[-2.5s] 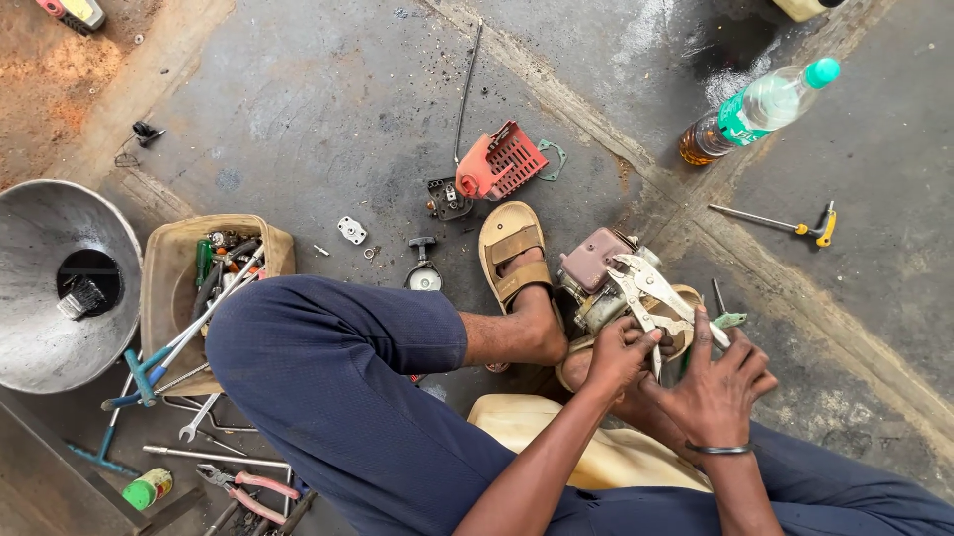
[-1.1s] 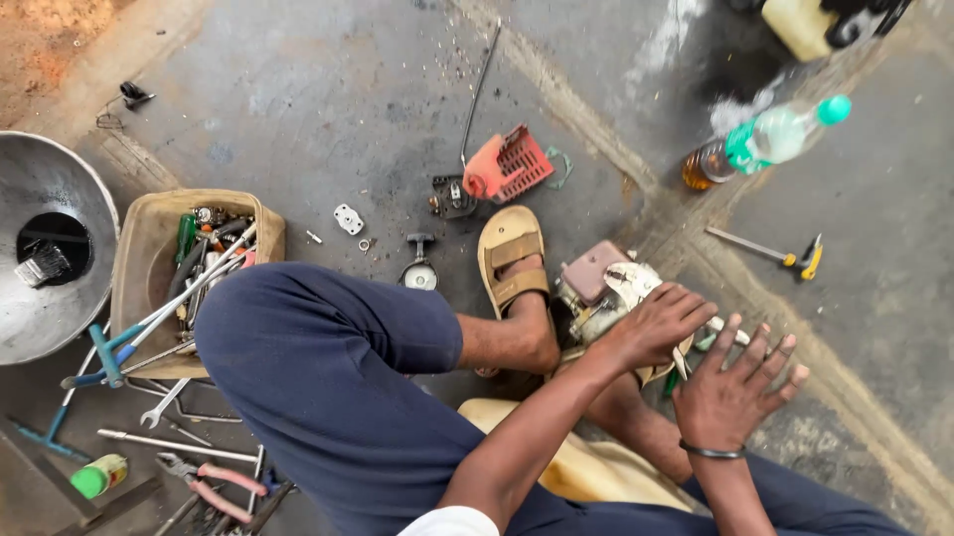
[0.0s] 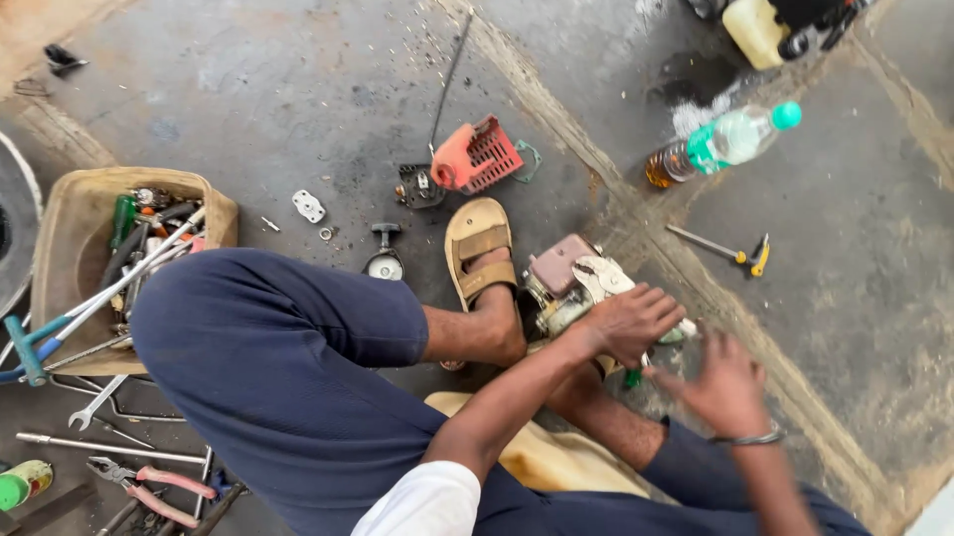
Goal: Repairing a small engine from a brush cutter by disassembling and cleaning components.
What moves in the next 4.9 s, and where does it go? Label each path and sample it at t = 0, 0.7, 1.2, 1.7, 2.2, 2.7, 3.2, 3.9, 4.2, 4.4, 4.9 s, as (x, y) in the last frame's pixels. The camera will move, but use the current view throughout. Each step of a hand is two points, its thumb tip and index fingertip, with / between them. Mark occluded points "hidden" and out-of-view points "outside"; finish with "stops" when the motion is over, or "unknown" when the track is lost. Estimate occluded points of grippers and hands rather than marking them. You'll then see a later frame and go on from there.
silver locking pliers: (620, 287) (624, 288) (625, 285) (618, 286) (620, 288) (623, 287) (615, 278) (606, 276) (602, 276) (598, 277) (620, 291)
left hand: (654, 363)/(676, 308) (634, 351)/(682, 307) (633, 356)/(683, 306) (641, 354)/(681, 300) (641, 352)/(681, 297) (644, 352)/(685, 299) (639, 348)/(680, 289) (642, 337)/(673, 289) (653, 316)/(667, 286) (656, 310)/(660, 292) (581, 300)/(521, 235)
right hand: (653, 373)/(710, 312) (705, 354)/(716, 349) (722, 345)/(717, 352) (717, 341)/(729, 334) (710, 343)/(725, 332) (714, 338)/(705, 349) (706, 325)/(721, 323) (633, 356)/(675, 295) (664, 332)/(680, 288) (666, 320)/(678, 296) (672, 314)/(687, 321)

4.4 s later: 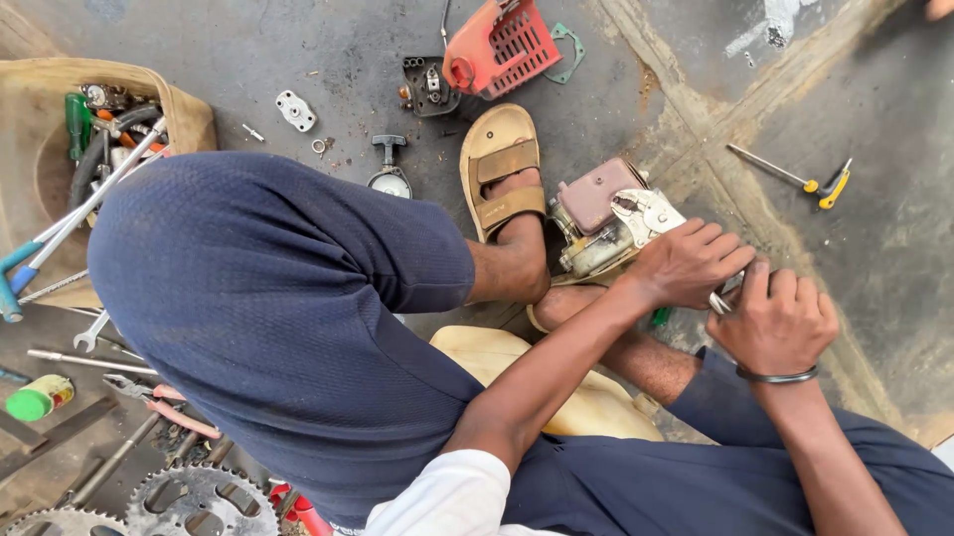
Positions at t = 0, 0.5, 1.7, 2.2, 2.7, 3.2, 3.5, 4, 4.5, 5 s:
silver locking pliers: (663, 223) (686, 244) (706, 230) (680, 280) (697, 245) (674, 275) (695, 249) (692, 245) (684, 245) (672, 263)
small engine with pinkish muffler: (599, 217) (612, 214) (620, 222) (628, 221) (617, 229) (623, 223) (620, 224) (619, 223) (610, 224) (613, 218)
left hand: (727, 273)/(738, 255) (640, 253)/(580, 164) (633, 233)/(581, 181) (633, 244)/(589, 182) (629, 243)/(585, 181) (629, 248)/(594, 179) (627, 248)/(591, 181) (628, 240)/(588, 175) stops
right hand: (738, 290)/(762, 265) (746, 282)/(763, 294) (801, 249)/(787, 220) (716, 347)/(749, 311) (785, 285)/(778, 238) (704, 349)/(736, 302) (739, 305)/(763, 267) (756, 288)/(776, 265) (741, 285)/(764, 264) (697, 317)/(732, 300)

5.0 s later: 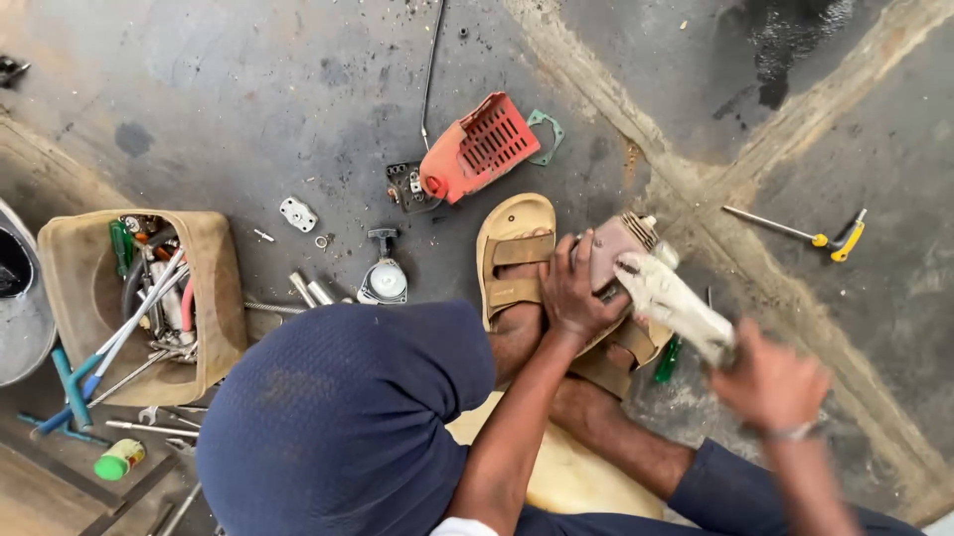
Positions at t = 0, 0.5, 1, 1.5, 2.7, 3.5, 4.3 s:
silver locking pliers: (678, 308) (674, 305) (697, 270) (716, 269) (726, 241) (692, 253) (721, 224)
small engine with pinkish muffler: (622, 259) (624, 256) (620, 251) (618, 249) (615, 241) stops
left hand: (632, 291)/(590, 231) (630, 286)/(590, 229) (634, 279)/(587, 225) (633, 279)/(586, 228) (634, 267)/(581, 219) stops
right hand: (704, 362)/(738, 345) (708, 369)/(740, 346) (752, 312)/(764, 278) (898, 263)/(838, 280) (913, 241)/(850, 217) (800, 255)/(770, 275) (900, 219)/(807, 222)

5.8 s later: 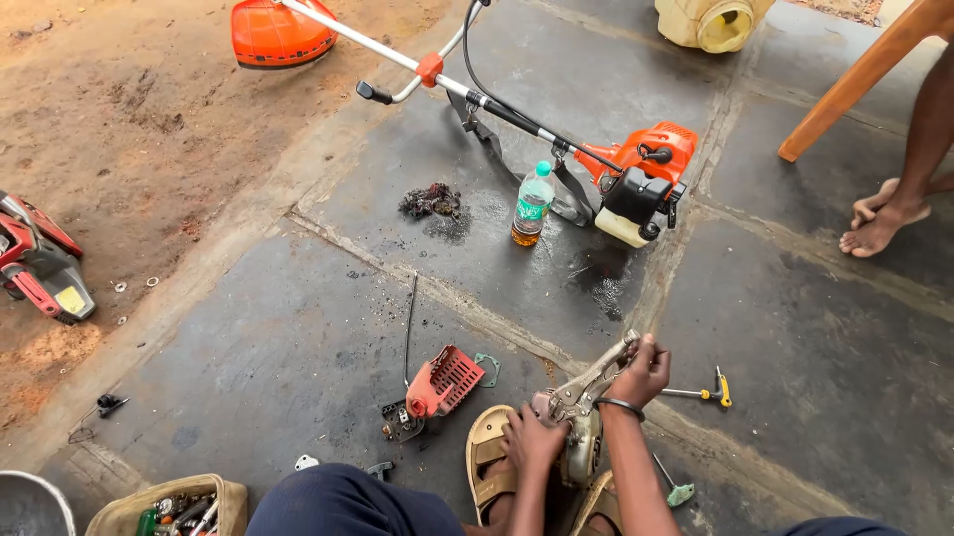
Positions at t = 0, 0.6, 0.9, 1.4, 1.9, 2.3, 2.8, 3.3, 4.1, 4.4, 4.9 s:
silver locking pliers: (590, 381) (597, 380) (603, 389) (630, 426) (624, 429) (623, 431) (640, 482) (646, 463) (667, 456) (666, 457) (656, 465)
small engine with pinkish muffler: (575, 435) (573, 431) (572, 436) (550, 448) (556, 456) (561, 439) (596, 461) (597, 455) (594, 457) stops
left hand: (570, 426)/(524, 406) (579, 425)/(523, 384) (580, 428)/(536, 378) (568, 452)/(562, 389) (573, 462)/(564, 400) (589, 446)/(522, 414) (603, 466)/(571, 406) (607, 471)/(571, 409) (592, 461)/(575, 418) (591, 467)/(574, 421) (602, 469)/(578, 414)
right hand: (652, 336)/(641, 346) (667, 329)/(646, 355) (696, 351)/(667, 370) (730, 434)/(699, 445) (726, 425)/(691, 407) (720, 418)/(687, 426) (719, 493)/(713, 507) (768, 476)/(736, 496) (772, 436)/(757, 456) (775, 426)/(757, 447) (767, 466)/(746, 492)

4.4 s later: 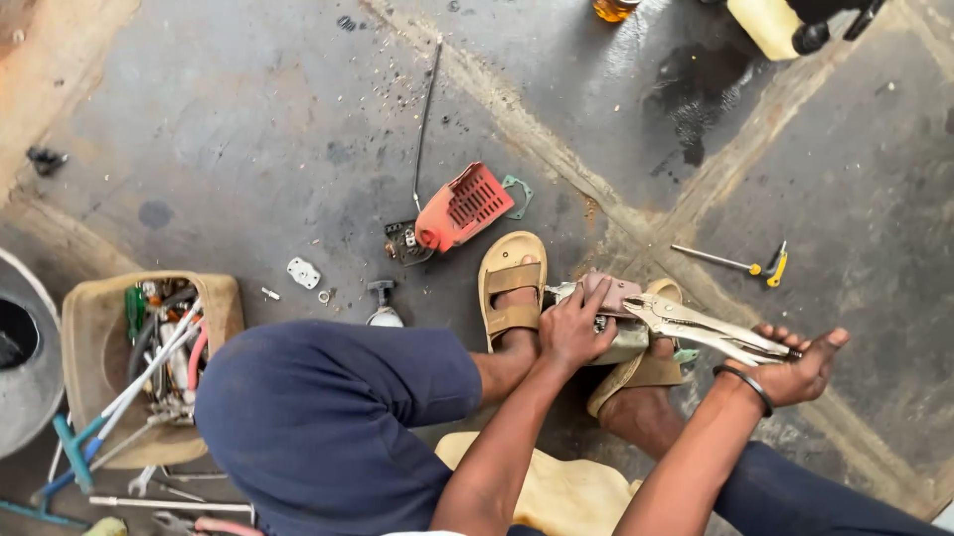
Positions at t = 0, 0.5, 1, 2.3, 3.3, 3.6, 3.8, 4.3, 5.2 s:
silver locking pliers: (701, 329) (694, 343) (645, 362) (628, 360) (671, 346) (679, 340) (673, 350) (684, 348) (679, 338)
small engine with pinkish muffler: (613, 313) (619, 312) (619, 303) (615, 298) (616, 301) (619, 298) (621, 298) (618, 294) (611, 297)
right hand: (857, 332)/(815, 344) (833, 379)/(790, 394) (694, 426)/(675, 446) (639, 399)/(647, 375) (703, 417)/(703, 351) (731, 400)/(713, 336) (730, 419)/(710, 346) (733, 390)/(745, 363) (711, 382)/(765, 399)

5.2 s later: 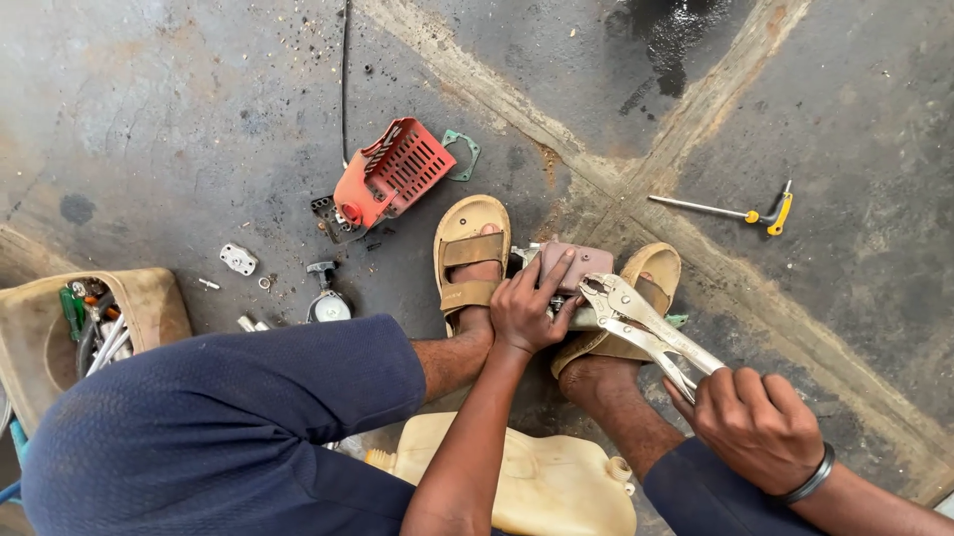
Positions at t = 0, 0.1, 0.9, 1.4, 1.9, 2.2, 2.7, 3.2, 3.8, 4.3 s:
silver locking pliers: (647, 331) (649, 326) (655, 319) (640, 304) (654, 305) (649, 305) (659, 303) (653, 293) (652, 304) (610, 284)
small engine with pinkish muffler: (571, 283) (574, 281) (585, 272) (581, 274) (581, 274) (581, 274) (581, 274) (581, 274) (575, 286) (552, 294)
left hand: (578, 297)/(571, 251) (579, 295)/(574, 249) (578, 277)/(582, 257) (776, 320)/(729, 361) (803, 330)/(742, 350) (806, 332)/(733, 351) (815, 329)/(744, 344) (806, 320)/(738, 340) (808, 298)/(739, 337) (759, 358)/(712, 325)
right hand: (678, 384)/(738, 407) (680, 388)/(738, 409) (686, 386)/(745, 391) (678, 382)/(711, 373) (686, 385)/(715, 366) (692, 386)/(711, 372) (710, 380)/(716, 370) (701, 369)/(735, 365) (730, 410)/(742, 394) (769, 364)/(732, 341)

